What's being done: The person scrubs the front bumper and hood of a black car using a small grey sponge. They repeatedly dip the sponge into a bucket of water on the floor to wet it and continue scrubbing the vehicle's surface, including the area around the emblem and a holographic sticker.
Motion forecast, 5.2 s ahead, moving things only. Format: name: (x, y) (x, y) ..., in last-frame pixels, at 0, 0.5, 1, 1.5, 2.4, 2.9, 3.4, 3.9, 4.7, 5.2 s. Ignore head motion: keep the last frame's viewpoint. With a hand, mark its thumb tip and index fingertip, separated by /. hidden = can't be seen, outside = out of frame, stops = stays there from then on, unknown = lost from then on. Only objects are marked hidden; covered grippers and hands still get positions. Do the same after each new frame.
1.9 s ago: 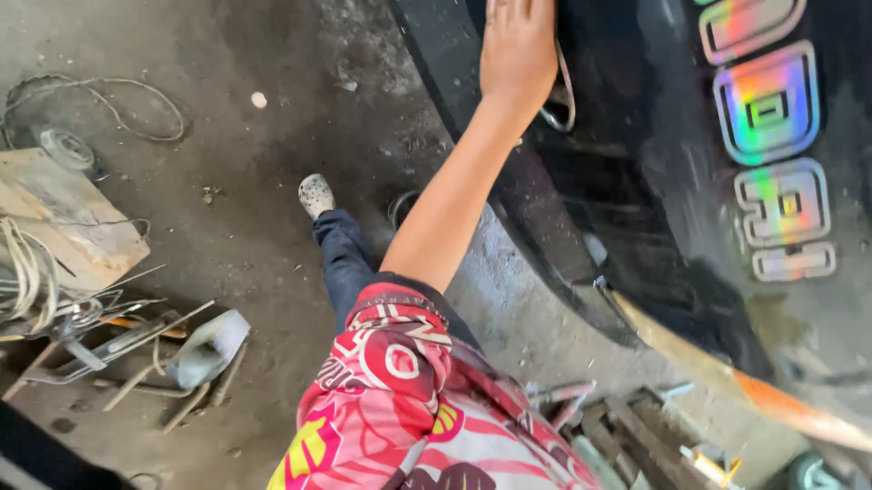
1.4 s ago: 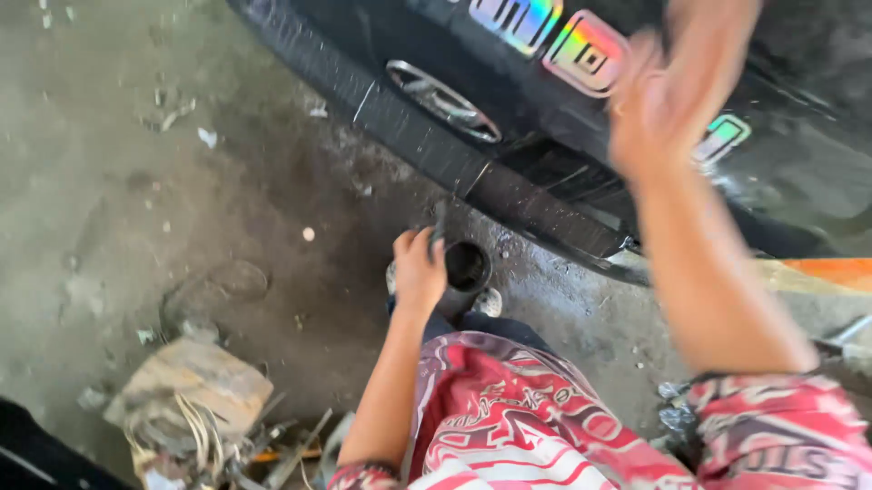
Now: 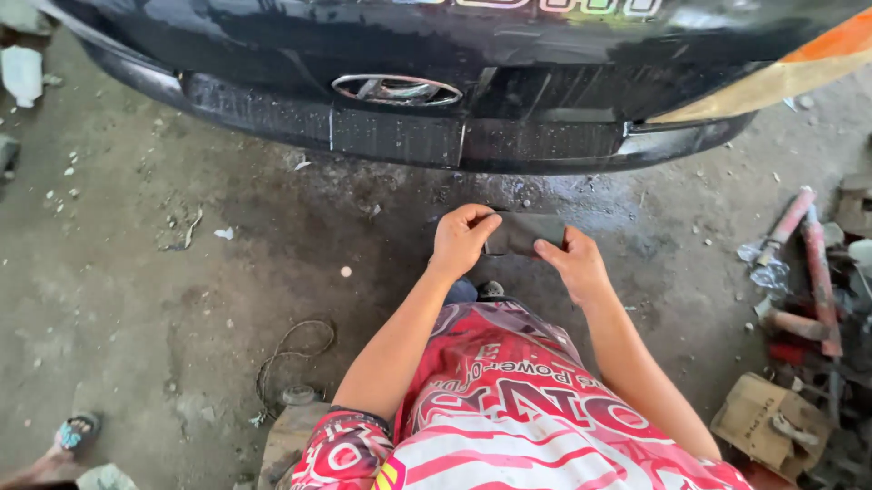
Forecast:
small grey sanding sponge sheet: (525, 233) (511, 252) (464, 262) (366, 247) (451, 225) (494, 221) (502, 237) (506, 232) (516, 220) (513, 181)
left hand: (496, 218)/(495, 218) (490, 261)/(488, 261) (431, 251)/(436, 257) (339, 145)/(292, 115) (409, 154)/(394, 114) (472, 218)/(468, 223) (488, 248)/(488, 251) (506, 272)/(507, 274) (484, 203)/(498, 209) (510, 176)/(508, 174)
right hand: (538, 243)/(537, 233) (529, 258)/(526, 248) (468, 276)/(472, 258) (373, 270)/(372, 231) (460, 229)/(464, 210) (486, 216)/(473, 210) (502, 231)/(497, 231) (498, 221)/(500, 221) (513, 212)/(497, 209) (514, 172)/(508, 174)

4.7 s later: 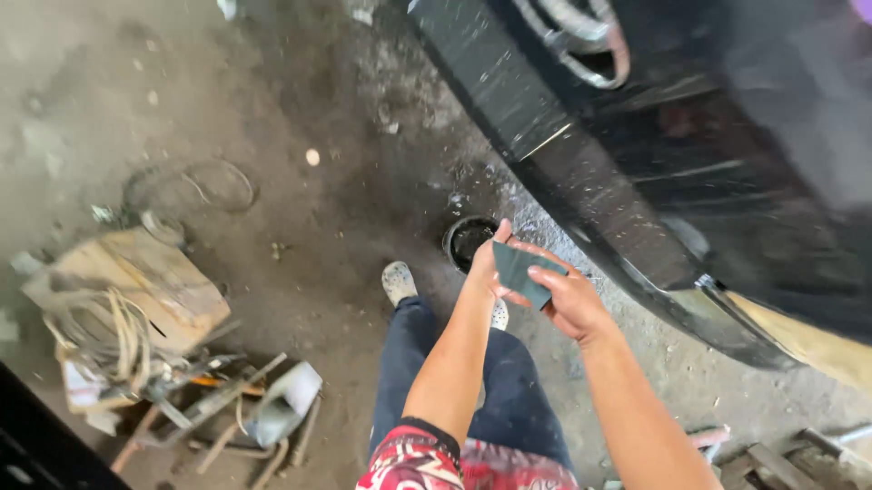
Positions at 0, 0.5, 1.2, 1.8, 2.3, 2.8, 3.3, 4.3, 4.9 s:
small grey sanding sponge sheet: (525, 272) (574, 241) (512, 50) (620, 14) (634, 8) outside outside outside outside
left hand: (505, 224)/(513, 242) (582, 235)/(576, 228) (529, 79)/(510, 27) (610, 42)/outside (597, 17)/outside outside outside outside outside
right hand: (536, 268)/(522, 248) (585, 232)/(573, 227) outside outside outside outside outside outside outside

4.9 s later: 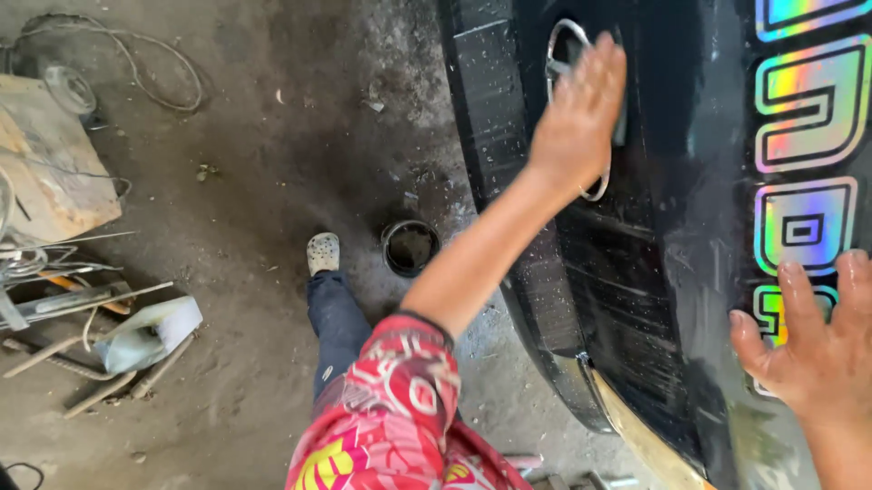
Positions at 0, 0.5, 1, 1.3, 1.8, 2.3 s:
small grey sanding sponge sheet: (620, 112) (626, 130) (633, 147) (633, 151) (647, 187) (643, 206)
left hand: (589, 107)/(610, 51) (591, 56)/(611, 29) (605, 149)/(629, 99) (602, 150)/(624, 102) (657, 229)/(630, 174) (663, 235)/(632, 181)
right hand: (738, 307)/(788, 264) (735, 314)/(758, 276) (751, 325)/(798, 287) (744, 323)/(791, 291) (738, 318)/(786, 280) (739, 318)/(787, 282)

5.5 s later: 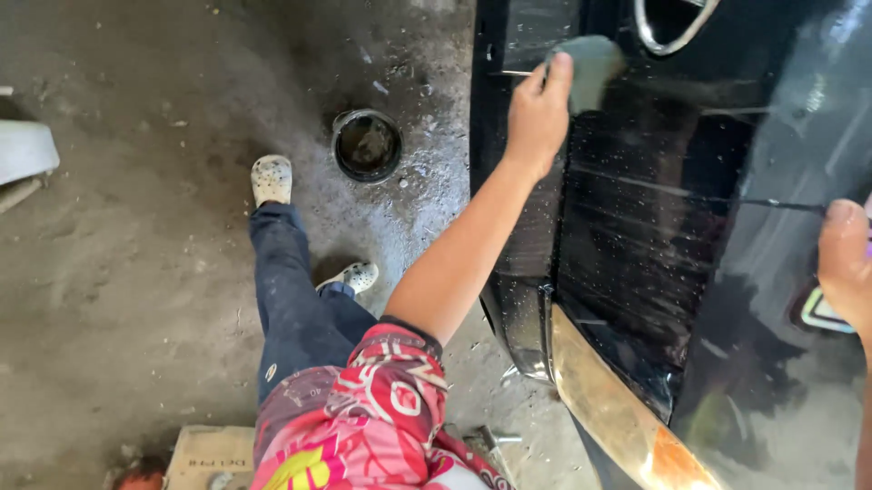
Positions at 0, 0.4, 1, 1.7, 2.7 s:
small grey sanding sponge sheet: (589, 71) (635, 169) (551, 257) (531, 272) (696, 114)
left hand: (561, 55)/(574, 63) (598, 160)/(627, 165) (527, 252)/(533, 256) (524, 280)/(519, 257) (662, 89)/(711, 34)

